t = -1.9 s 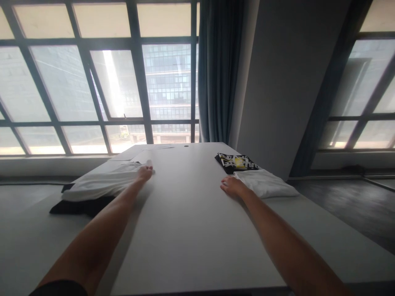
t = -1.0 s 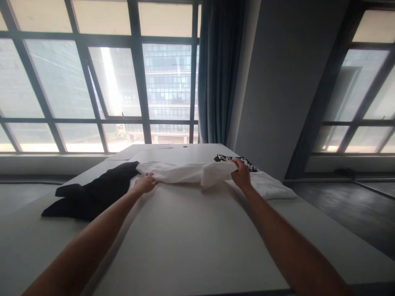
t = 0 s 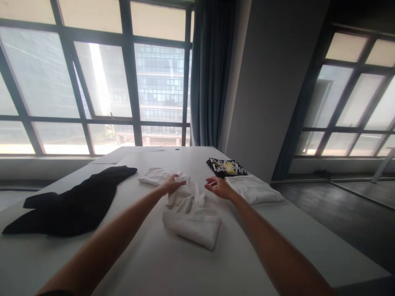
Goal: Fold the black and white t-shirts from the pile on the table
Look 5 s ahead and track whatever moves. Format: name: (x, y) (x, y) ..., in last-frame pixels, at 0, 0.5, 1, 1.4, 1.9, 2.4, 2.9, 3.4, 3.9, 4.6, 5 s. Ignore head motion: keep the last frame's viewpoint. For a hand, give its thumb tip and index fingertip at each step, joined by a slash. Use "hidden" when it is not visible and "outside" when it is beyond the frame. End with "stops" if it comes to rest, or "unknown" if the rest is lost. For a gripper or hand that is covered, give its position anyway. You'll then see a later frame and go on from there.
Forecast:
white t-shirt: (184, 195) (176, 211) (174, 216) (182, 211) (180, 215) (178, 214) (176, 212) (179, 216) (178, 212) (183, 213) (182, 214)
right hand: (202, 185)/(204, 181) (205, 199)/(202, 199) (197, 196)/(194, 191) (216, 190)/(214, 189) (195, 199)/(193, 194) (206, 194)/(206, 192) (200, 187)/(196, 186) (201, 189)/(204, 187) (214, 175)/(215, 178) (234, 178)/(232, 173) (212, 183)/(211, 179)

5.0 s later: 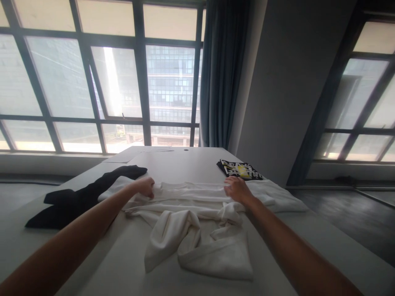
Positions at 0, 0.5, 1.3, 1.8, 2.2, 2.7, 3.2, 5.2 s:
white t-shirt: (193, 218) (186, 213) (186, 189) (185, 197) (184, 191) (182, 185) (191, 190) (185, 194)
left hand: (151, 197)/(152, 191) (146, 186)/(145, 185) (168, 151)/(166, 144) (173, 182)/(164, 177) (171, 175)/(165, 171) (155, 214)/(157, 200) (143, 214)/(139, 219) (142, 159)/(139, 159)
right hand: (224, 187)/(223, 182) (223, 190)/(221, 188) (213, 149)/(215, 143) (199, 185)/(202, 179) (202, 179)/(204, 175) (219, 199)/(214, 191) (250, 209)/(247, 203) (205, 183)/(207, 184)

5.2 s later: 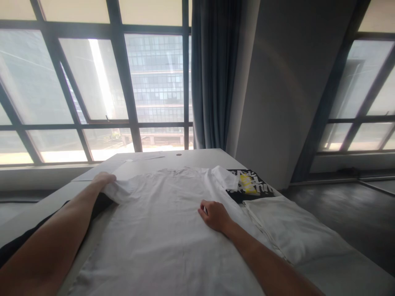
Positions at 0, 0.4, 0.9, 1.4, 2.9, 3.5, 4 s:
white t-shirt: (173, 226) (178, 223) (187, 223) (188, 225) (185, 225) (184, 229) (185, 230)
left hand: (117, 178)/(113, 179) (149, 171)/(148, 161) (169, 183)/(167, 174) (177, 174)/(175, 168) (153, 176)/(153, 173) (146, 174)/(144, 174) (156, 179)/(154, 175)

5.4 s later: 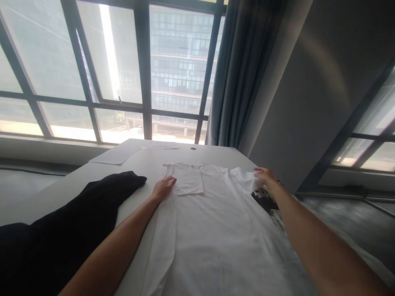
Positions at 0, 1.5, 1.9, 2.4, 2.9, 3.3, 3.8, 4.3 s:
white t-shirt: (204, 226) (197, 231) (200, 254) (199, 243) (200, 237) (200, 236) (201, 236) (203, 237)
left hand: (175, 180)/(175, 178) (180, 191)/(178, 183) (179, 208)/(178, 196) (184, 191)/(179, 182) (200, 178)/(199, 171) (206, 190)/(207, 187) (200, 188)/(199, 188) (205, 189)/(203, 189)
right hand: (253, 171)/(251, 168) (209, 189)/(212, 182) (213, 206)/(217, 195) (192, 214)/(197, 203) (197, 207)/(202, 185) (208, 196)/(210, 184) (230, 184)/(225, 181) (231, 185)/(231, 183)

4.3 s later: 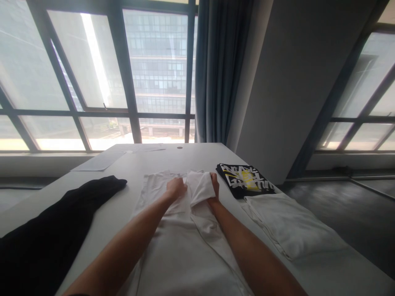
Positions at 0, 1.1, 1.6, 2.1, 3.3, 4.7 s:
white t-shirt: (180, 230) (175, 225) (176, 222) (176, 219) (179, 218) (179, 225)
left hand: (184, 185)/(182, 186) (162, 176)/(160, 173) (165, 185)/(163, 185) (158, 189)/(155, 179) (161, 178)/(155, 173) (150, 190)/(145, 184)
right hand: (205, 178)/(206, 176) (192, 174)/(192, 171) (185, 185)/(185, 178) (194, 185)/(198, 178) (202, 176)/(200, 176) (212, 194)/(216, 193)

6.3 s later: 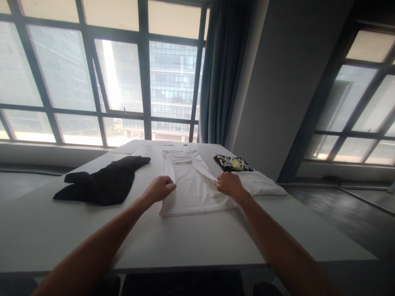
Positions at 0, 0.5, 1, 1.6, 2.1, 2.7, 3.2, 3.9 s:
left hand: (175, 185)/(173, 188) (181, 205)/(183, 199) (188, 203)/(186, 198) (188, 198)/(186, 201) (175, 200)/(174, 187) (168, 209)/(172, 209) (151, 207)/(162, 197) (162, 202)/(166, 203)
right hand: (216, 181)/(220, 184) (214, 200)/(215, 200) (208, 194)/(216, 199) (200, 196)/(199, 187) (201, 194)/(200, 187) (217, 192)/(214, 190) (225, 200)/(214, 195) (219, 199)/(217, 197)

